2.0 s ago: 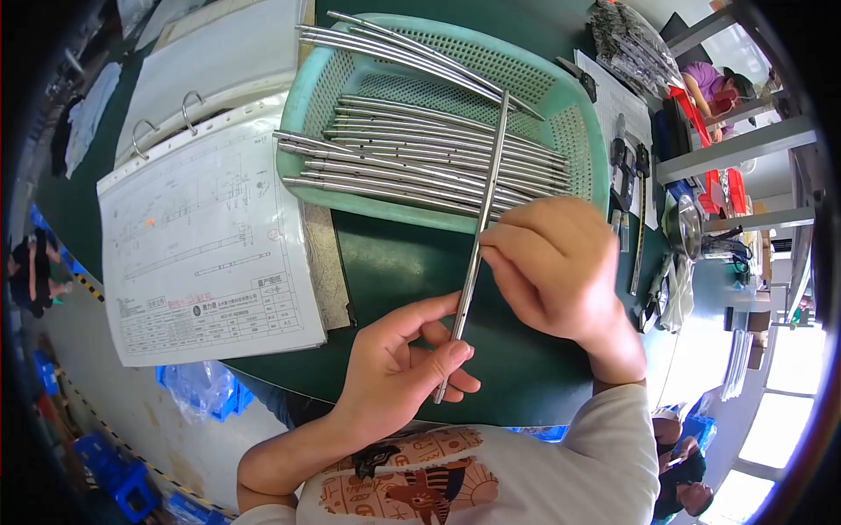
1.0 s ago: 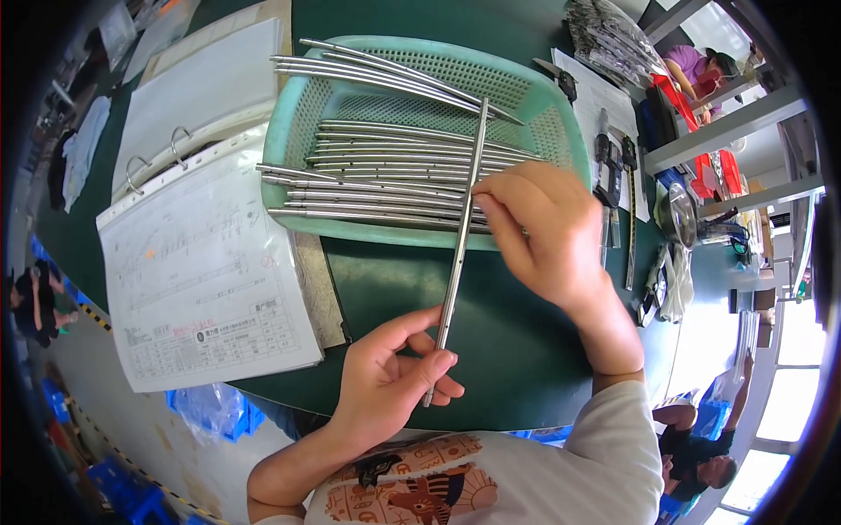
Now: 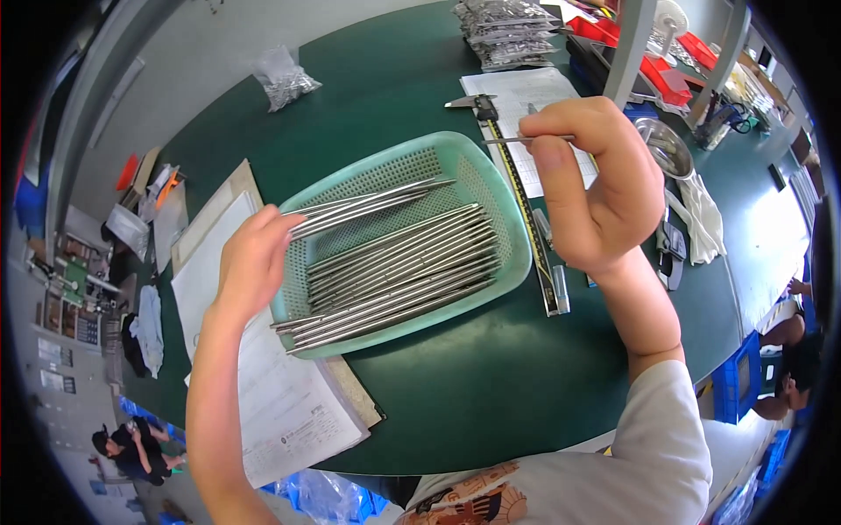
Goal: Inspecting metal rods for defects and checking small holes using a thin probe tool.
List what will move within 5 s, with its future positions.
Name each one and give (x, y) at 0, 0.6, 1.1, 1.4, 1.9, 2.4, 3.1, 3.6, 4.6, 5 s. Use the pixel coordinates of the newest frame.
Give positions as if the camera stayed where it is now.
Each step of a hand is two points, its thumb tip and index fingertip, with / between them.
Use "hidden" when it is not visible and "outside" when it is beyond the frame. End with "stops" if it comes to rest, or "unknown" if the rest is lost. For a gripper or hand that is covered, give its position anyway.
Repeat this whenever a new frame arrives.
thin metal probe pin: (515, 139) (504, 145) (440, 211) (436, 215) (421, 227) (402, 303) (412, 244) (410, 257) (453, 358) (470, 399)
steel rod with holes: (361, 199) (344, 200) (344, 200) (344, 200) (344, 200) (344, 200) (344, 200) (344, 200) hidden hidden
pair of steel rods: (384, 302) (391, 290) (395, 293) (395, 295) (387, 330) (415, 389) (472, 338) (477, 344) (486, 333) (477, 319)
left hand: (283, 236)/(296, 219) (309, 306)/(311, 295) (313, 323)/(309, 314) (313, 325)/(305, 318) (308, 391)/(304, 396) (359, 481)/(374, 478) (455, 450)/(475, 439) (446, 449)/(474, 431) (451, 451)/(477, 436) (455, 434)/(478, 419)
right hand: (540, 132)/(541, 126) (537, 136)/(530, 123) (467, 197)/(459, 195) (459, 202)/(454, 199) (444, 222)/(447, 221) (421, 300)/(418, 294) (423, 243)/(419, 237) (422, 247)/(419, 241) (435, 328)/(422, 322) (484, 389)/(478, 387)

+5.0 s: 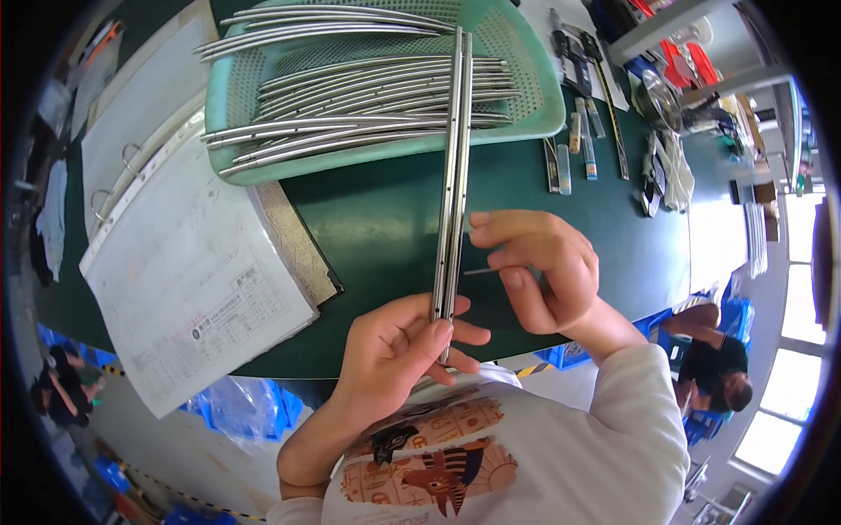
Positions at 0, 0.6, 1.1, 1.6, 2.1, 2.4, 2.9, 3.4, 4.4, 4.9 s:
thin metal probe pin: (480, 272) (466, 262) (474, 271) (473, 264) (465, 263) (479, 270) (486, 205) (476, 199) (488, 148) (493, 124)
pair of steel rods: (455, 190) (454, 179) (474, 174) (481, 175) (479, 173) (475, 173) (467, 176) (464, 178) (467, 177) (455, 170)
left hand: (447, 322)/(463, 307) (447, 311)/(464, 292) (456, 315)/(475, 295) (459, 317)/(475, 294) (460, 316)/(475, 290) (459, 316)/(471, 289) (453, 316)/(468, 295) (453, 314)/(468, 293) (455, 310)/(465, 288) (448, 310)/(460, 292)
right hand: (495, 261)/(498, 255) (480, 261)/(486, 251) (488, 284)/(494, 265) (491, 275)/(491, 255) (479, 279)/(481, 262) (490, 264)/(491, 253) (505, 211)/(510, 197) (494, 205)/(498, 192) (519, 171)/(528, 165) (517, 126)/(517, 124)

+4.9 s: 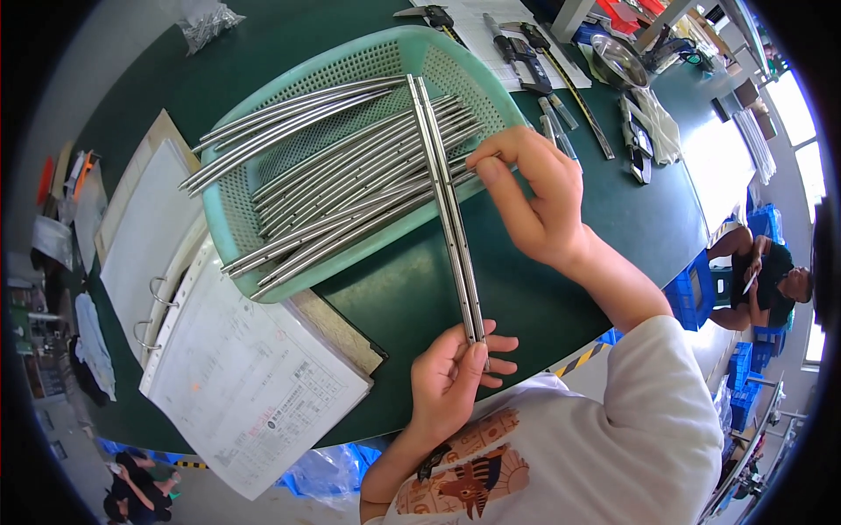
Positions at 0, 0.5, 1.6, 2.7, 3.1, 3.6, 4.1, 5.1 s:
thin metal probe pin: (464, 172) (457, 180) (460, 179) (514, 263) (515, 264) (502, 264) (494, 273) hidden
pair of steel rods: (449, 213) (451, 211) (456, 202) (290, 107) (289, 111) (293, 104) stops
bunch of four steel rods: (350, 226) (350, 226) (350, 226) (350, 226) (350, 226) (359, 224) (369, 216) (386, 293)
left hand: (481, 343)/(489, 321) (481, 343)/(489, 322) (482, 341)/(486, 315) (208, 137)/(212, 134) (189, 145)/(189, 132) (288, 291)/(268, 264) (289, 285)/(262, 278) (413, 401)/(428, 396)
right hand: (486, 165)/(485, 164) (485, 174)/(481, 167) (480, 177)/(481, 169) (534, 261)/(542, 257) (531, 266)/(538, 258) (524, 265)/(525, 260) (512, 273)/(515, 265) (471, 289)/(469, 279)

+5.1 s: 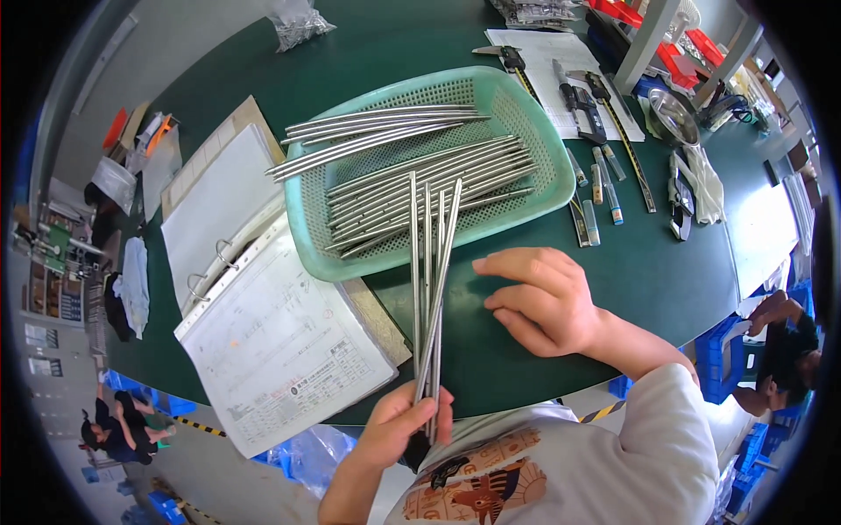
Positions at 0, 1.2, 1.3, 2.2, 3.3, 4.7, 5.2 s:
bunch of four steel rods: (430, 302) (449, 302) (448, 301) (458, 278) (476, 268) (449, 283) (446, 267)
steel rod with holes: hidden (454, 305) (450, 303) (510, 122) (476, 276) hidden hidden
left hand: (430, 400)/(446, 401) (448, 397)/(468, 386) (448, 396)/(467, 386) (469, 375)/(486, 350) (484, 364)/(511, 340) (489, 422)/(480, 361) (477, 384)/(484, 348)
right hand: (504, 307)/(504, 297) (480, 139)/(473, 148) (455, 172)/(458, 182) outside (512, 381)/(501, 376) (434, 302)/(420, 328) (434, 301)/(423, 326)

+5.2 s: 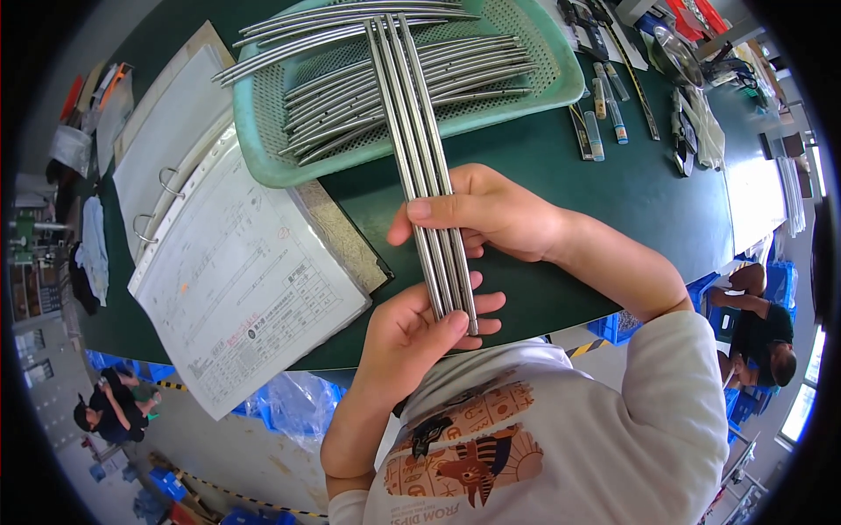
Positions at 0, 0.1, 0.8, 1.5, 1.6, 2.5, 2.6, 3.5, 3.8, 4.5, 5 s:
thin metal probe pin: hidden hidden hidden hidden hidden hidden hidden hidden hidden (491, 241) (501, 258)
bunch of four steel rods: (423, 177) (422, 178) (430, 177) (428, 176) (426, 176) (432, 166) (432, 165) (435, 164) (441, 165) (448, 153) (451, 154)
left hand: (465, 315)/(471, 272) (465, 309)/(475, 273) (470, 314)/(476, 285) (466, 299)/(478, 269) (463, 294)/(479, 266) (460, 284)/(480, 258) (460, 284)/(480, 258) (472, 287)/(490, 272) (480, 294)/(498, 273) (486, 283)/(500, 262) (489, 284)/(502, 261)
right hand: (411, 208)/(397, 243) (411, 208)/(397, 243) (422, 218)/(397, 234) (423, 218)/(402, 242) (422, 221)/(398, 242) (431, 217)/(402, 238) (430, 218)/(399, 237) (511, 200)/(499, 205) (516, 206)/(507, 192) (508, 243)/(506, 235) (508, 268)/(514, 251)

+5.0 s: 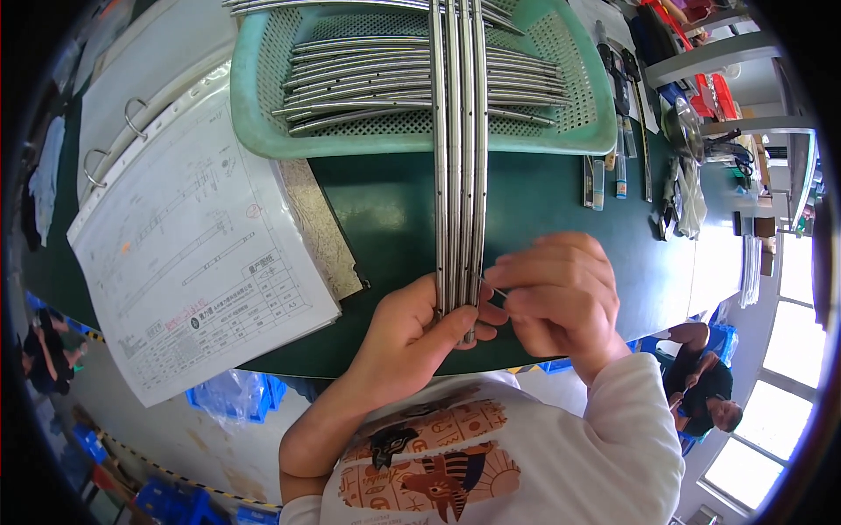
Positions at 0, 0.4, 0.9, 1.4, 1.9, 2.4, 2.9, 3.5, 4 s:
thin metal probe pin: (499, 293) (486, 292) (482, 278) (479, 279) (481, 276) (476, 280) (467, 281) (517, 210) (498, 204)
bunch of four steel rods: (461, 164) (464, 161) (467, 161) (462, 164) (471, 160) (483, 151) (480, 151) (459, 159) (455, 159)
right hand: (501, 302)/(520, 291) (493, 294)/(505, 287) (496, 295)/(508, 285) (500, 289)/(506, 277) (495, 283)/(510, 279) (486, 281)/(497, 281) (481, 292)/(482, 283) (538, 217)/(552, 217) (521, 211)/(530, 208)

